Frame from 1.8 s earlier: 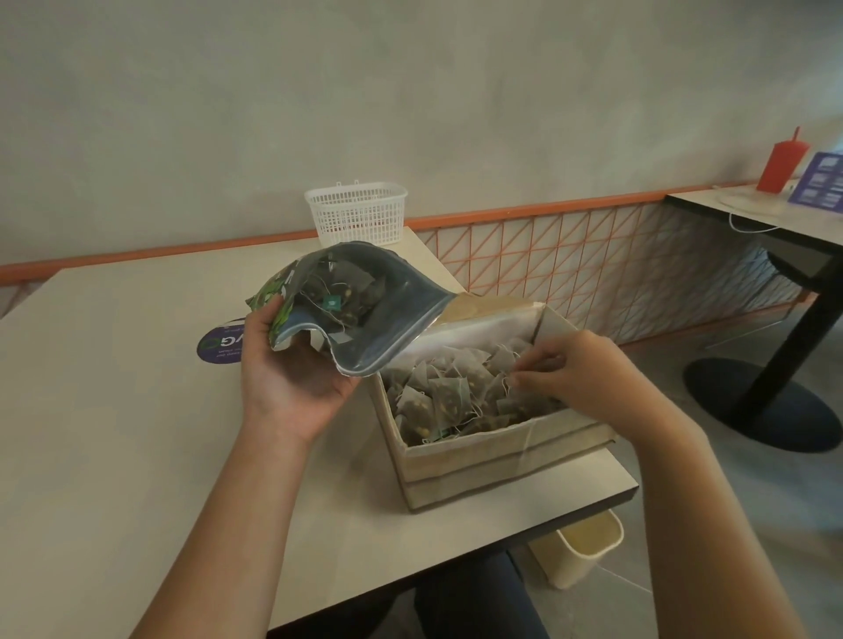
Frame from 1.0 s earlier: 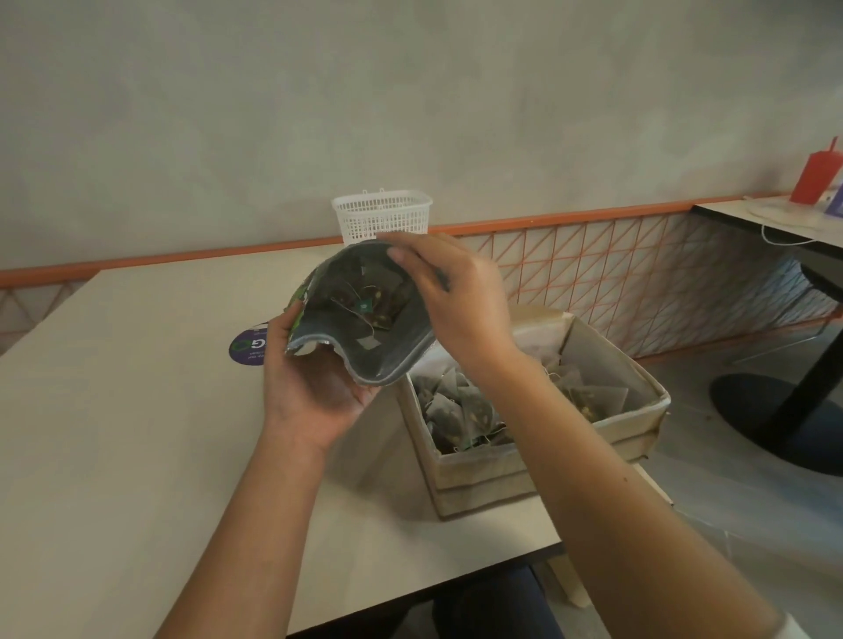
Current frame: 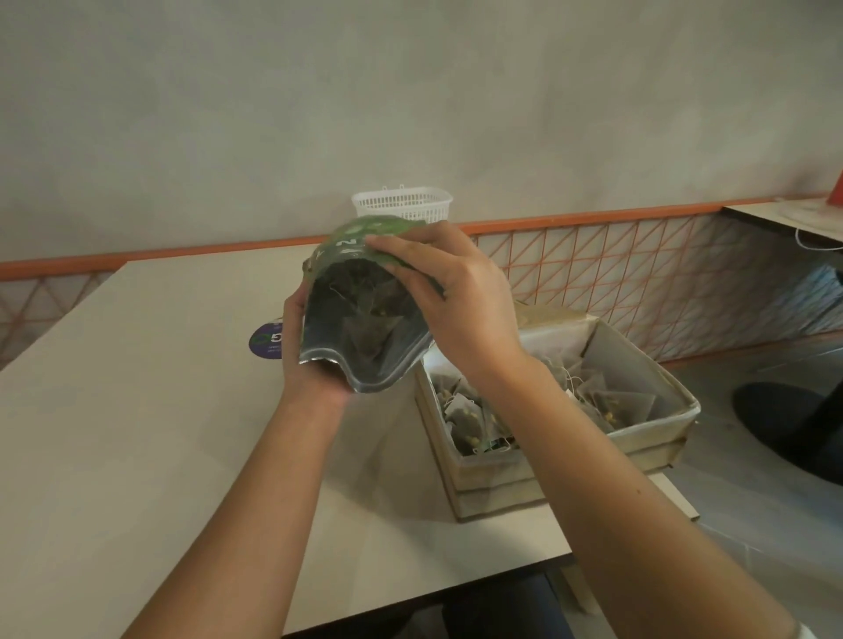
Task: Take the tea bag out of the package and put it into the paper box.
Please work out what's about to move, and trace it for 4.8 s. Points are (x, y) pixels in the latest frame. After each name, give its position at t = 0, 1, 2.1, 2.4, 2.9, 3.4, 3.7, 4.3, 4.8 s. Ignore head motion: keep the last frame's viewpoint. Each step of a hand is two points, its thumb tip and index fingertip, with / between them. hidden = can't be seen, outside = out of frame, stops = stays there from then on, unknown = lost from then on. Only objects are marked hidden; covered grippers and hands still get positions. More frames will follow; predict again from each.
green tea foil pouch: (366, 303) (376, 297) (397, 306) (398, 307) (390, 308) (379, 293) (378, 296) (391, 307) (385, 308)
pyramid tea bag: hidden (395, 337) (535, 384) (491, 404) hidden hidden hidden hidden hidden
pyramid tea bag: hidden hidden hidden hidden hidden hidden (392, 334) (522, 281) (483, 366)
left hand: (310, 299)/(354, 283) (331, 283)/(375, 281) (341, 280)/(376, 271) (340, 281)/(379, 273) (339, 283)/(377, 276) (334, 281)/(371, 278) (332, 287)/(368, 285) (336, 283)/(372, 274) (327, 283)/(361, 273)
right hand: (394, 255)/(378, 230) (387, 345)/(397, 340) (532, 357)/(533, 356) (477, 399)/(488, 388) (452, 329)/(448, 329) (381, 322)/(361, 278) (380, 337)/(386, 323) (504, 285)/(521, 255) (471, 343)/(483, 345)

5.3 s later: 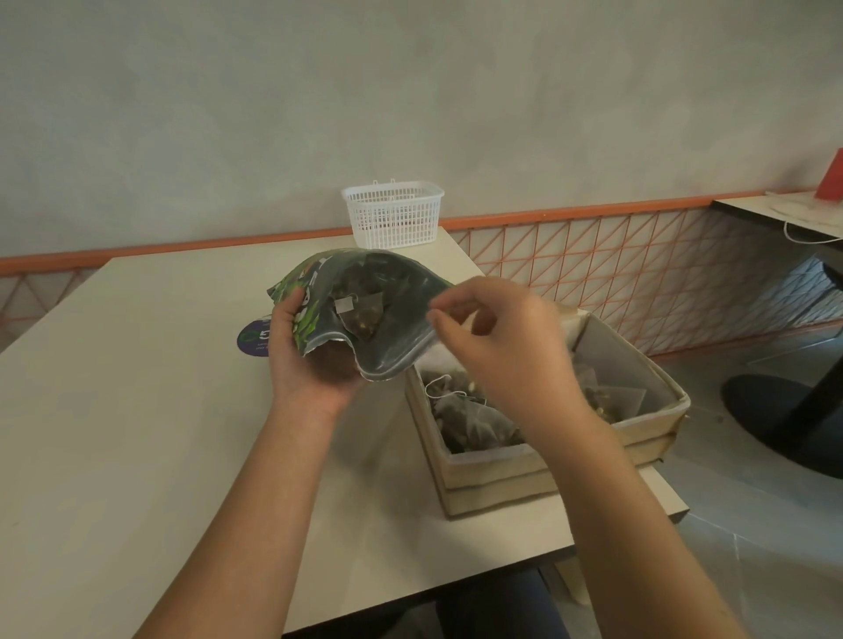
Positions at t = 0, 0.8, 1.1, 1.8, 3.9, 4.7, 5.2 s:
green tea foil pouch: (365, 308) (355, 293) (356, 303) (375, 301) (334, 306) (336, 292) (349, 290)
pyramid tea bag: (365, 314) (367, 321) (421, 292) (479, 330) hidden hidden hidden
right hand: (433, 312)/(427, 305) (365, 325)/(364, 302) (402, 299)/(413, 281) (471, 324)/(472, 314) (371, 264)/(352, 235) (377, 277)/(356, 245) (363, 344)/(383, 294)

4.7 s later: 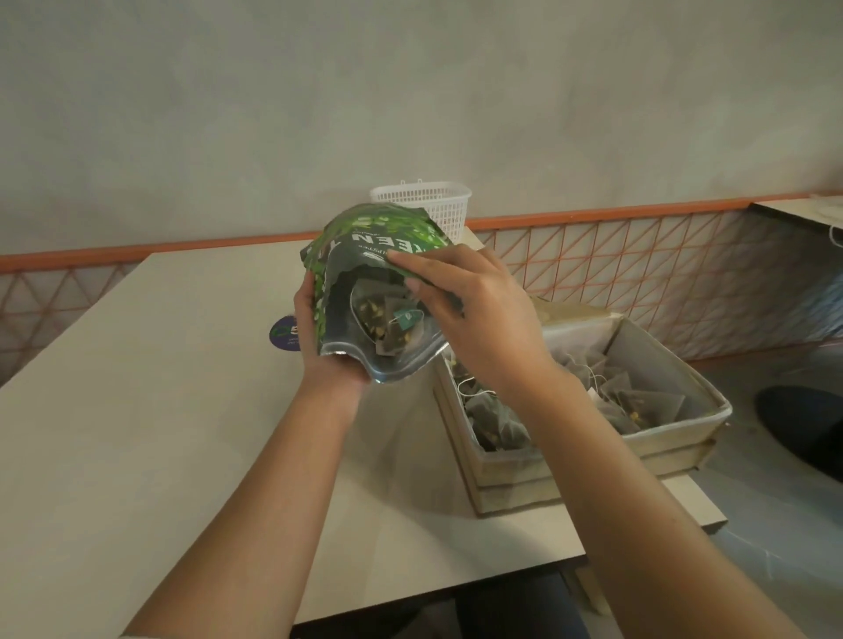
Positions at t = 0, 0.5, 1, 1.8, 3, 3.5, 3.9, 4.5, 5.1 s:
green tea foil pouch: (375, 290) (384, 289) (400, 294) (436, 288) (421, 278) (423, 289) (426, 291) (410, 288) (420, 274)
pyramid tea bag: hidden (411, 319) (464, 324) (554, 361) hidden (558, 374) hidden hidden hidden
pyramid tea bag: hidden (385, 310) (395, 309) (423, 297) (445, 326) (575, 290) hidden hidden hidden
pyramid tea bag: hidden hidden hidden hidden hidden (426, 327) (426, 321) (422, 319) (435, 346)
right hand: (416, 276)/(396, 244) (398, 341)/(418, 293) (452, 331)/(464, 321) (549, 357)/(540, 329) (445, 323)/(442, 307) (555, 288)/(564, 276) (523, 331)/(508, 319) (457, 314)/(453, 303) (434, 351)/(436, 339)

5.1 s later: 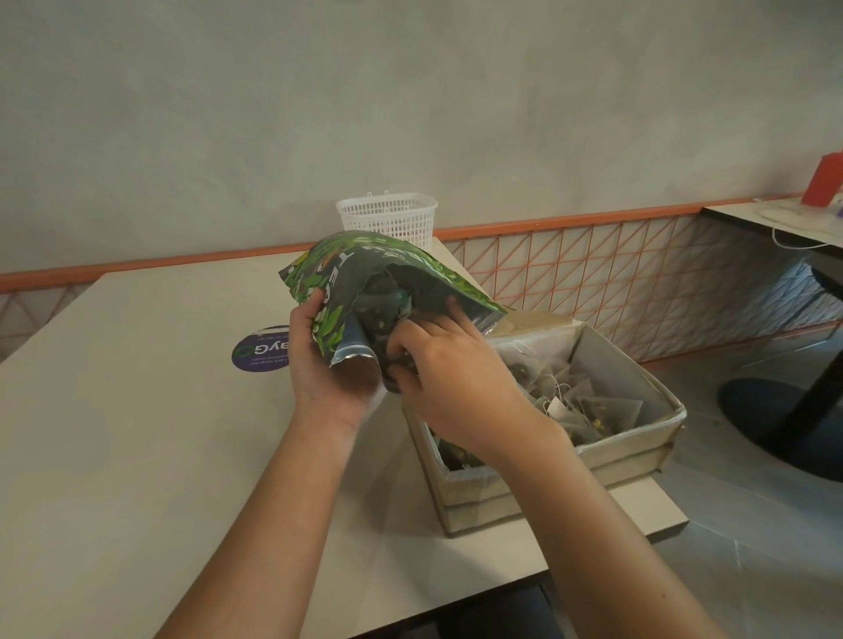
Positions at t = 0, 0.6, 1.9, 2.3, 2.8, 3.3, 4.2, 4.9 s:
green tea foil pouch: (379, 290) (398, 296) (400, 297) (402, 284) (398, 286) (405, 297) (404, 297) (407, 285)
pyramid tea bag: (398, 362) (540, 278) hidden hidden hidden hidden hidden hidden
pyramid tea bag: hidden (390, 303) (399, 309) (402, 323) (437, 342) (567, 296) hidden hidden
left hand: (328, 290)/(369, 278) (342, 280)/(380, 267) (352, 285)/(392, 272) (350, 286)/(387, 276) (346, 280)/(389, 269) (351, 277)/(391, 262) (350, 281)/(389, 267) (351, 270)/(396, 253)
right hand: (396, 368)/(398, 356) (535, 288)/(549, 241) (460, 330)/(443, 314) (400, 339)/(388, 282) (435, 340)/(418, 333) (556, 293)/(571, 279) (518, 302)/(527, 285) (478, 288)/(470, 255)

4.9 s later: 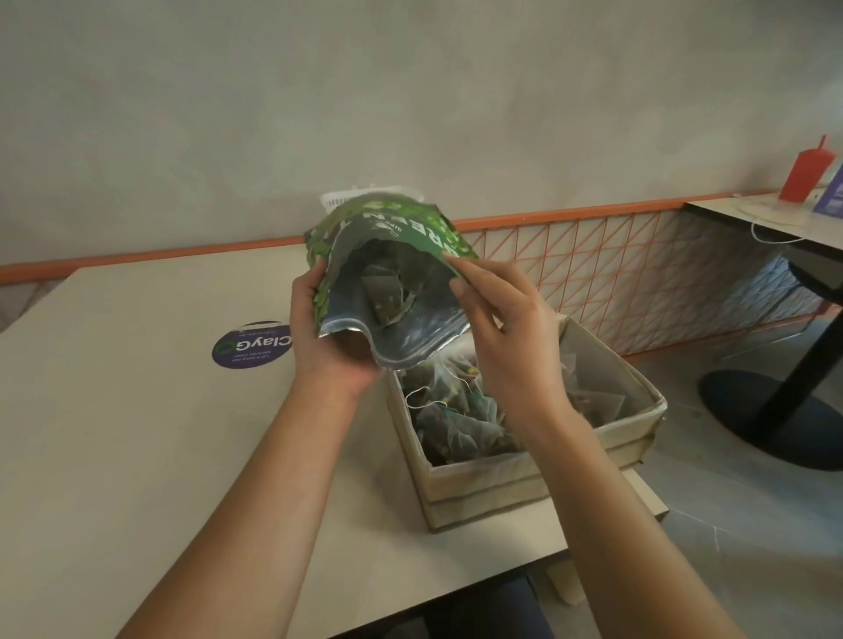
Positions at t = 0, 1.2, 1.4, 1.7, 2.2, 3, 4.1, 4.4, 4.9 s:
green tea foil pouch: (389, 279) (399, 267) (405, 267) (410, 272) (405, 278) (398, 282) (390, 277) (392, 282) (402, 285)
pyramid tea bag: (386, 295) (408, 323) (414, 318) (437, 321) (590, 285) (530, 378) hidden hidden hidden
tangled pyramid tea bags: hidden hidden hidden hidden (416, 304) (418, 312) (439, 329) (468, 339) (558, 338)
left hand: (332, 264)/(378, 247) (352, 279)/(395, 265) (352, 277)/(399, 267) (351, 271)/(394, 260) (344, 268)/(382, 250) (344, 270)/(376, 253) (342, 267)/(377, 251) (346, 270)/(387, 259) (352, 272)/(391, 259)
right hand: (460, 281)/(452, 248) (427, 344)/(415, 327) (426, 338)/(407, 295) (442, 327)/(432, 311) (594, 283)/(597, 272) (528, 382)/(517, 363) (512, 278)/(501, 289) (518, 271)/(504, 284) (588, 259)/(567, 273)

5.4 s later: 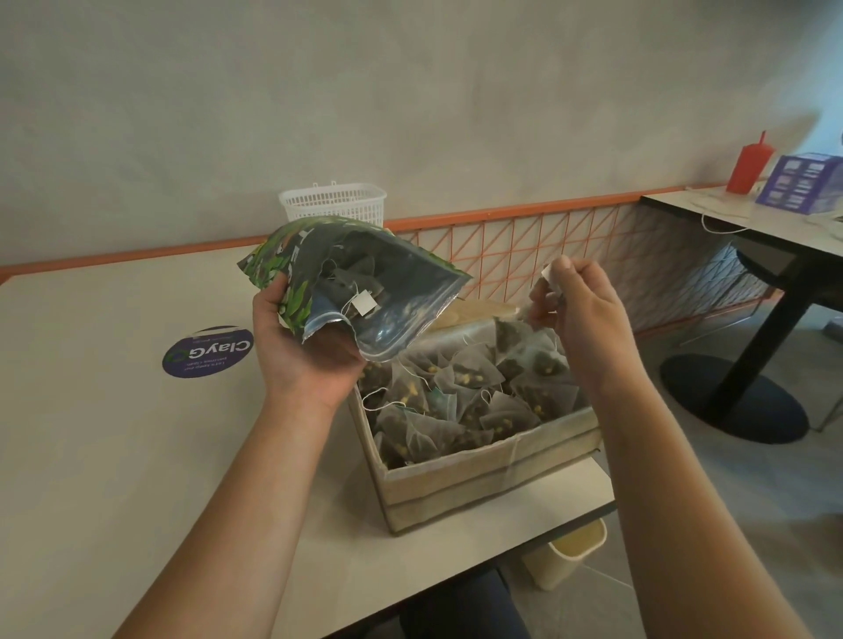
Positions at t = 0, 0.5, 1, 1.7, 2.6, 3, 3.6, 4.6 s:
green tea foil pouch: (353, 283) (352, 282) (352, 282) (354, 282) (336, 274) (339, 281) (334, 283) (329, 238)
tangled pyramid tea bags: (537, 353) (535, 385) (535, 385) hidden hidden hidden hidden hidden
pyramid tea bag: (345, 289) (344, 288) (343, 288) (342, 287) (387, 313) (452, 342) (409, 443) (403, 441)
left hand: (297, 272)/(337, 255) (295, 271)/(334, 255) (293, 270)/(333, 253) (294, 270)/(337, 253) (284, 270)/(322, 254) (283, 273)/(326, 250) (276, 274)/(319, 255) (265, 258)/(315, 253)
right hand: (560, 261)/(539, 271) (524, 316)/(511, 293) (498, 350)/(491, 351) (488, 297)/(473, 289) (378, 325)/(381, 308) (428, 356)/(441, 334) (389, 432)/(391, 437) (397, 243)/(373, 214)

